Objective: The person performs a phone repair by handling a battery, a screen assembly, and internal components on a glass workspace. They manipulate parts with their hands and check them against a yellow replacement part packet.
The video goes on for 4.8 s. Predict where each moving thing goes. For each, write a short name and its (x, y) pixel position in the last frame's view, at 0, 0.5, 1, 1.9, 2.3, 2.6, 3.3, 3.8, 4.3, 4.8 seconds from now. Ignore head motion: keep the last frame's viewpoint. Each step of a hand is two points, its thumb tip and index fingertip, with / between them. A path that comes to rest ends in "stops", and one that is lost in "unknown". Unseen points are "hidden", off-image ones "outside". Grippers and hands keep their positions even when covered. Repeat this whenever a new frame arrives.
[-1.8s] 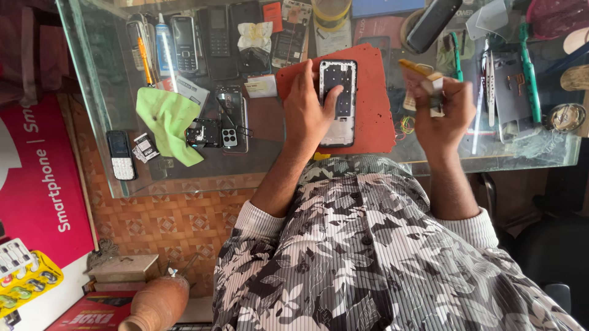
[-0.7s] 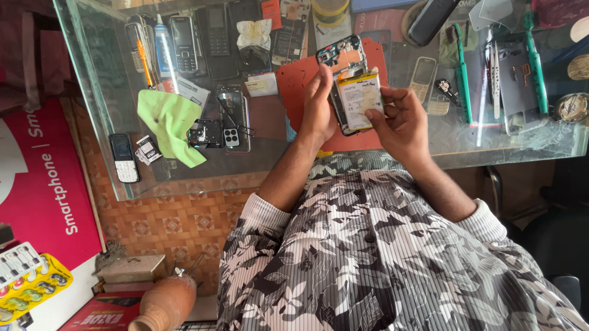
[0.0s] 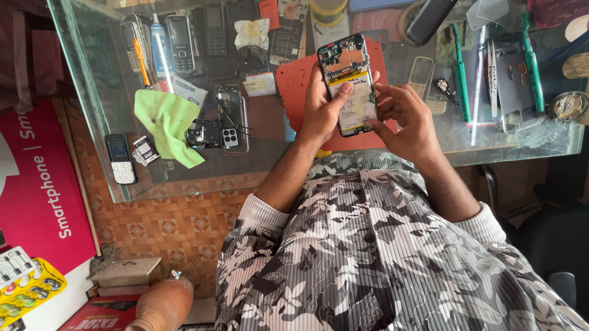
opened smartphone chassis: (349, 85) (361, 95) (367, 96) (366, 105) (372, 106) (372, 107) (335, 105) (354, 100) (371, 90) (369, 105)
white and yellow phone battery: (353, 101) (361, 108) (367, 109) (367, 118) (374, 117) (373, 117) (364, 114) (357, 113) (374, 104) (367, 111)
left hand: (351, 83)/(345, 60) (362, 95)/(360, 71) (368, 101)/(366, 74) (360, 97)/(367, 87) (367, 104)/(372, 93) (368, 105)/(371, 94) (326, 80)/(368, 91) (351, 79)/(349, 78) (391, 136)/(375, 64) (371, 128)/(372, 73)
right hand: (368, 123)/(378, 86) (385, 95)/(393, 77) (383, 86)/(393, 78) (391, 85)/(397, 78) (400, 85)/(404, 86) (400, 85)/(404, 88) (415, 76)/(401, 75) (368, 115)/(367, 105) (373, 101)/(370, 97) (369, 98)/(369, 97)

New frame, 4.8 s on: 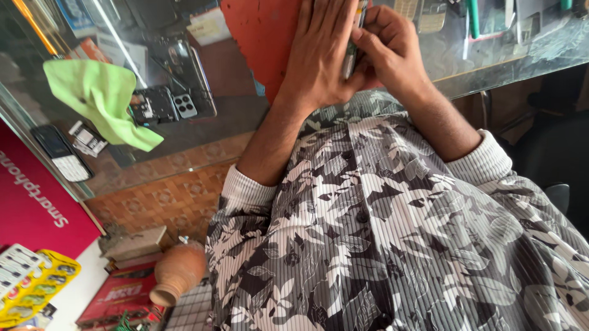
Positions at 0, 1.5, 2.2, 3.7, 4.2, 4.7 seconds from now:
opened smartphone chassis: (353, 37) (367, 32) stops
white and yellow phone battery: (352, 48) hidden (392, 42) stops
left hand: (360, 67)/outside (354, 55)/outside (354, 52)/outside (353, 76)/(359, 3) (348, 79)/(355, 7) (344, 81)/(351, 10)
right hand: (353, 27)/(353, 26) (414, 87)/(416, 89) unknown

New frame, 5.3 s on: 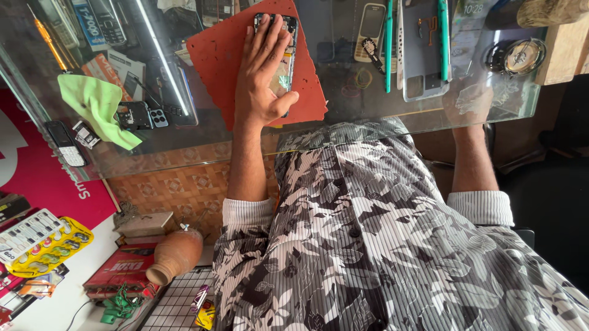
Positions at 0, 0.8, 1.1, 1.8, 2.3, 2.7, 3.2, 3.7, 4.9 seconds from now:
opened smartphone chassis: (281, 64) (281, 64) (281, 64) (281, 64) (281, 64) (281, 64) (281, 64) (281, 64) (299, 43)
white and yellow phone battery: (282, 76) (282, 76) (282, 76) (282, 76) (282, 76) (282, 76) (282, 76) (282, 76) (298, 58)
yellow part packet: hidden hidden hidden hidden hidden hidden (359, 100) (400, 139) (278, 132)
left hand: (287, 92)/(288, 32) (291, 87)/(292, 25) (293, 85)/(293, 22) (302, 78)/(297, 16) (216, 128)/(226, 132) (260, 136)/(253, 120) (284, 119)/(282, 111) (290, 177)/(272, 111) (284, 152)/(272, 111)
right hand: (454, 80)/(465, 64) (459, 76)/(466, 69) (451, 70)/(461, 65) (462, 54)/(466, 48) (424, 85)/(429, 79) (326, 107)/(325, 97) (354, 101)/(358, 89) (438, 156)/(438, 146) (306, 62)/outside

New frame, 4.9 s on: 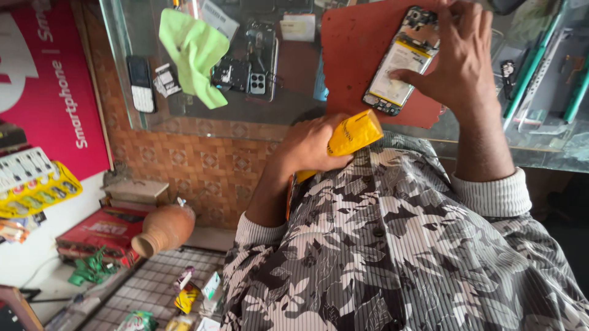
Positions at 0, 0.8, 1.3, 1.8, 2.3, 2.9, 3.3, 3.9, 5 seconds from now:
opened smartphone chassis: (403, 61) (420, 66) (398, 81) (401, 89) stops
white and yellow phone battery: (399, 74) (405, 71) (386, 83) (392, 91) stops
yellow part packet: (348, 138) (340, 117) (343, 111) (349, 104) (347, 104) (350, 101) (345, 100) stops
grey phone back cover: hidden hidden hidden hidden hidden (571, 77) (583, 74) (571, 74) (569, 86)
small black circuit board: (508, 75) (508, 75) (508, 75) (518, 75) (580, 92) outside outside outside outside
green toothbrush: (578, 90) (578, 90) (578, 90) (578, 90) (578, 90) (578, 90) outside outside outside
left hand: (350, 159)/(346, 116) (342, 141)/(339, 89) (344, 131)/(345, 81) (346, 124)/(348, 70) (344, 125)/(343, 72) (347, 122)/(345, 69) (343, 122)/(340, 70) stops
right hand: (394, 79)/(440, 3) (446, 52)/(468, 41) (426, 80)/(446, 57) (504, 85)/(523, 72) (555, 91)/(567, 78) outside outside outside (582, 102)/outside

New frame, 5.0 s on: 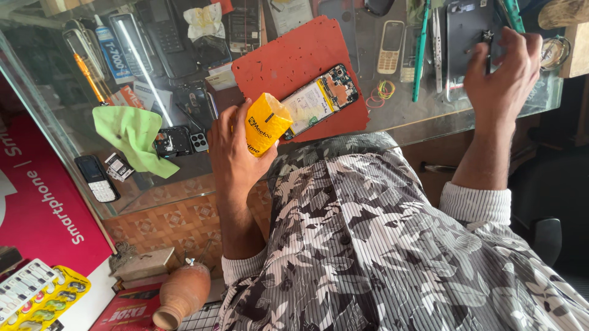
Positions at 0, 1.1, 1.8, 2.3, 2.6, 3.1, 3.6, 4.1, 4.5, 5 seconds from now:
yellow part packet: (265, 124) (179, 187) (179, 195) (166, 196) (162, 196) (178, 176) (183, 167) (188, 170) stops
grey phone back cover: (469, 41) (494, 16) (377, 50) (263, 83) stops
small black circuit board: (488, 39) hidden hidden (288, 46) (288, 46) (288, 46) (288, 46) hidden hidden hidden
black motherboard cover: (173, 142) (173, 142) (173, 142) (173, 142) (189, 147) (204, 172) (221, 172) (271, 102) (237, 116) (177, 140)
left hand: (274, 141)/(248, 101) (198, 192)/(153, 175) (191, 210)/(158, 181) (177, 211)/(147, 182) (173, 209)/(141, 181) (189, 193)/(160, 159) (195, 182)/(168, 148) (197, 184)/(173, 151) stops
right hand: (479, 56)/(501, 35) (481, 63)/(517, 31) unknown

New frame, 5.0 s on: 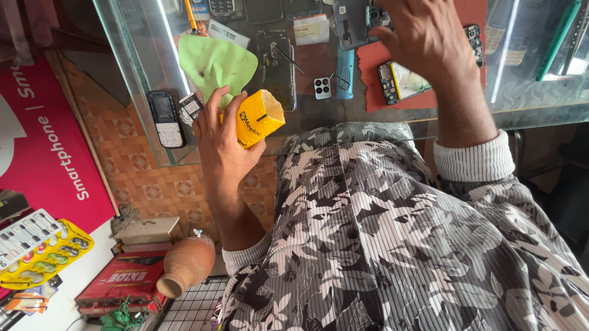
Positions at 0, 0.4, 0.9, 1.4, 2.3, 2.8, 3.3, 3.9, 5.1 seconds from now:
yellow part packet: (257, 119) (256, 117) (255, 119) (253, 116) (251, 116) (254, 116) (253, 118) (275, 107) (276, 93)
silver camera lens cover: (322, 88) (322, 88) (322, 88) (322, 90) (326, 16) stops
small black SIM tray: (341, 82) (340, 83) (377, 38) hidden hidden hidden hidden hidden hidden
left hand: (260, 138)/(243, 95) (260, 139)/(241, 94) (258, 140)/(239, 97) (256, 137)/(235, 95) (256, 137)/(233, 95) (257, 136)/(235, 94) (257, 136)/(235, 96) (278, 128)/(261, 83) (281, 112)/(265, 66)
right hand: (377, 37)/(380, 11) (343, 86)/(351, 80) (376, 37)/(381, 32) (325, 101)/(330, 70) (313, 63)/(318, 53) (305, 71)/(320, 62) (302, 71)/(307, 61) outside unknown

